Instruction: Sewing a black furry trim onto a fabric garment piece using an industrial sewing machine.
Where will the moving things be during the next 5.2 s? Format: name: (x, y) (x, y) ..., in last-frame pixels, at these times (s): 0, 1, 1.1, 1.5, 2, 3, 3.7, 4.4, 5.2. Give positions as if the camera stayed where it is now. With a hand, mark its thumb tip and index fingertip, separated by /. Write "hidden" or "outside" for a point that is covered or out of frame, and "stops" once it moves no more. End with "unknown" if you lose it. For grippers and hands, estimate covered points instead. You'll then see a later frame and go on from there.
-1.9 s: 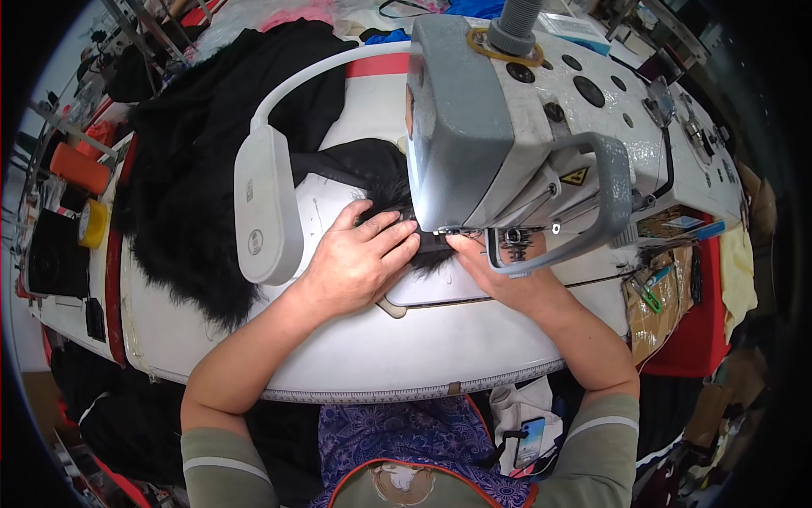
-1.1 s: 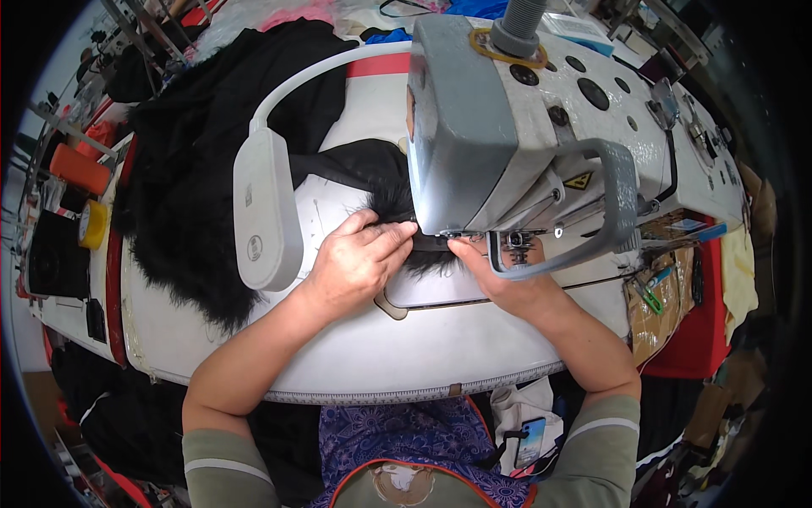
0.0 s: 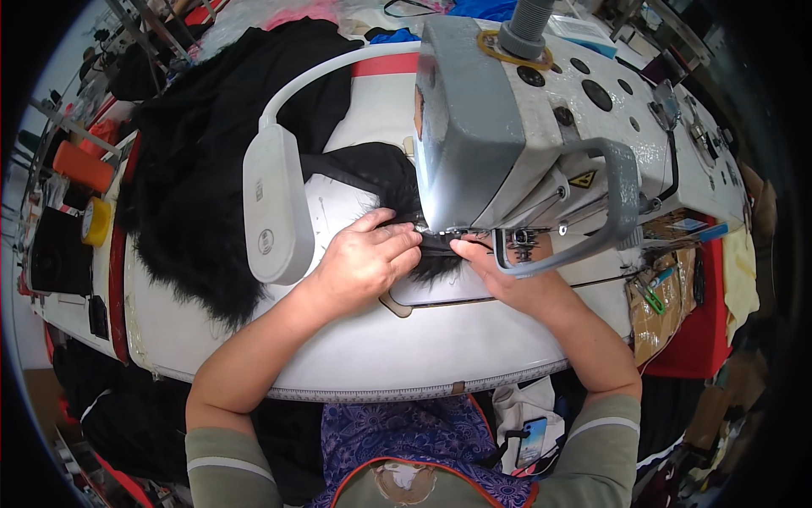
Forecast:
left hand: (404, 265)/(408, 260) (419, 296)/(418, 256) (421, 297)/(419, 255) (422, 293)/(424, 251) (424, 294)/(426, 246) (420, 285)/(423, 252) (418, 286)/(426, 258) (417, 284)/(423, 258) (417, 287)/(427, 251)

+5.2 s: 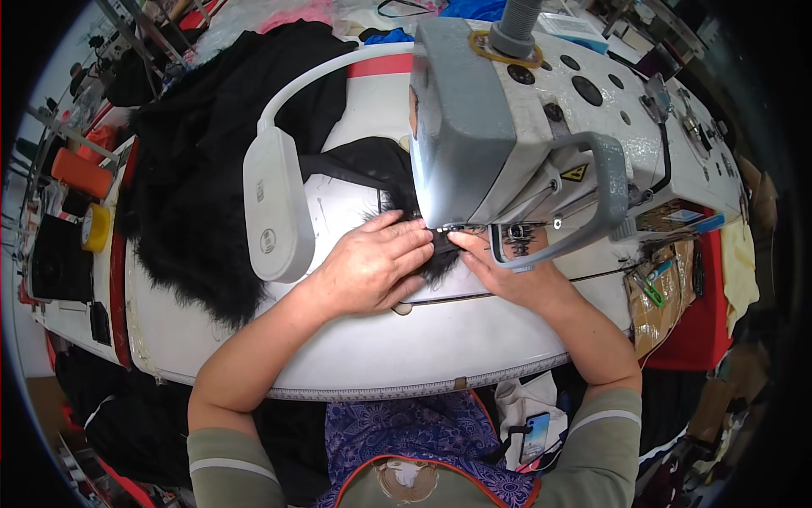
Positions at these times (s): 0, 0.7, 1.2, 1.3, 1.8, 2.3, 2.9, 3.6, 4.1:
black fur-trimmed garment: (225, 142) (225, 139) (227, 137) (222, 140) (221, 162) (191, 197) (194, 198) (191, 201) (201, 207)
left hand: (417, 285)/(427, 249) (418, 281)/(424, 236) (418, 276)/(425, 236) (416, 274)/(423, 233) (306, 218)/(295, 215) (317, 331)/(317, 321) (343, 360)/(339, 349) (341, 360)/(326, 347) (356, 383)/(338, 388)
right hand: (469, 260)/(458, 239) (469, 257)/(457, 234) (473, 249)/(460, 228) (471, 247)/(457, 226) (478, 274)/(473, 264) (346, 336)/(338, 299) (391, 343)/(390, 330) (398, 350)/(390, 328) (419, 360)/(429, 363)

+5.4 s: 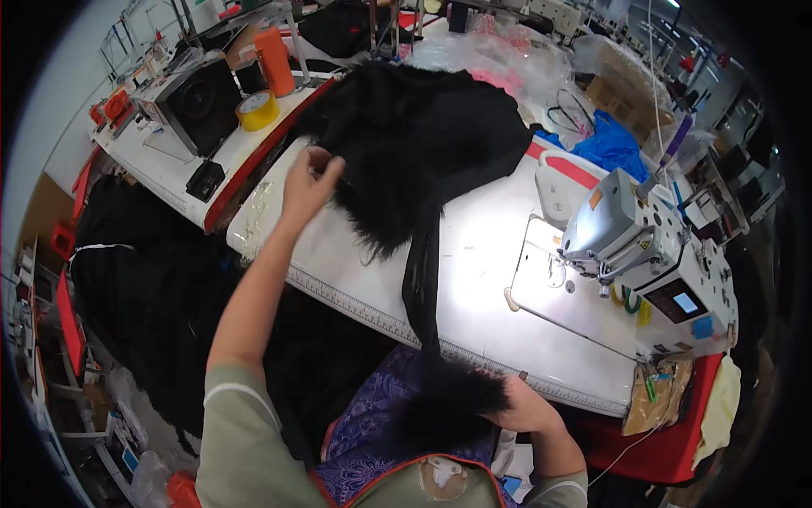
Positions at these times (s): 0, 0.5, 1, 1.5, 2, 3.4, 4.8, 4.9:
black fur-trimmed garment: (412, 152) (419, 147) (444, 173) (442, 173) (415, 132) (412, 159) (400, 139) (402, 140)
left hand: (339, 167)/(327, 158) (337, 143)/(328, 140) (430, 260)/(443, 239) (319, 170)/(322, 156) (308, 233)/(314, 225) (435, 287)/(455, 272) (498, 340)/(498, 325) (491, 335)/(492, 322)
right hand: (471, 411)/(459, 396) (440, 286)/(432, 257) (455, 282)/(467, 252) (442, 286)/(440, 262) (385, 224)/(391, 213) (537, 326)/(538, 324) (496, 330)/(504, 334) (495, 333)/(504, 337)

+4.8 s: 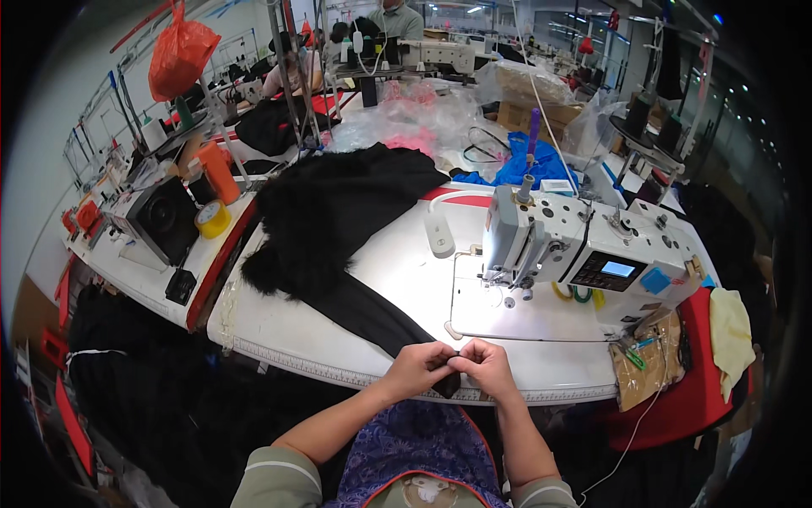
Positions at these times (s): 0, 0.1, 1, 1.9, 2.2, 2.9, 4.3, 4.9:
black fur-trimmed garment: (330, 222) (333, 222) (327, 222) (335, 225) (322, 244) (301, 283) stops
left hand: (455, 369)/(451, 356) (448, 366)/(446, 355) (435, 370)/(444, 358) (439, 375)/(437, 353) (377, 346)/(375, 335) (259, 433)/(240, 435) (317, 446)/(320, 441) (322, 412)/(324, 398)
right hand: (450, 360)/(459, 362) (450, 363)/(460, 365) (462, 363)/(461, 353) (494, 347)/(495, 339) (502, 351)/(496, 340) (508, 373)/(504, 342) (358, 431)/(351, 421) (355, 488)/(341, 476)

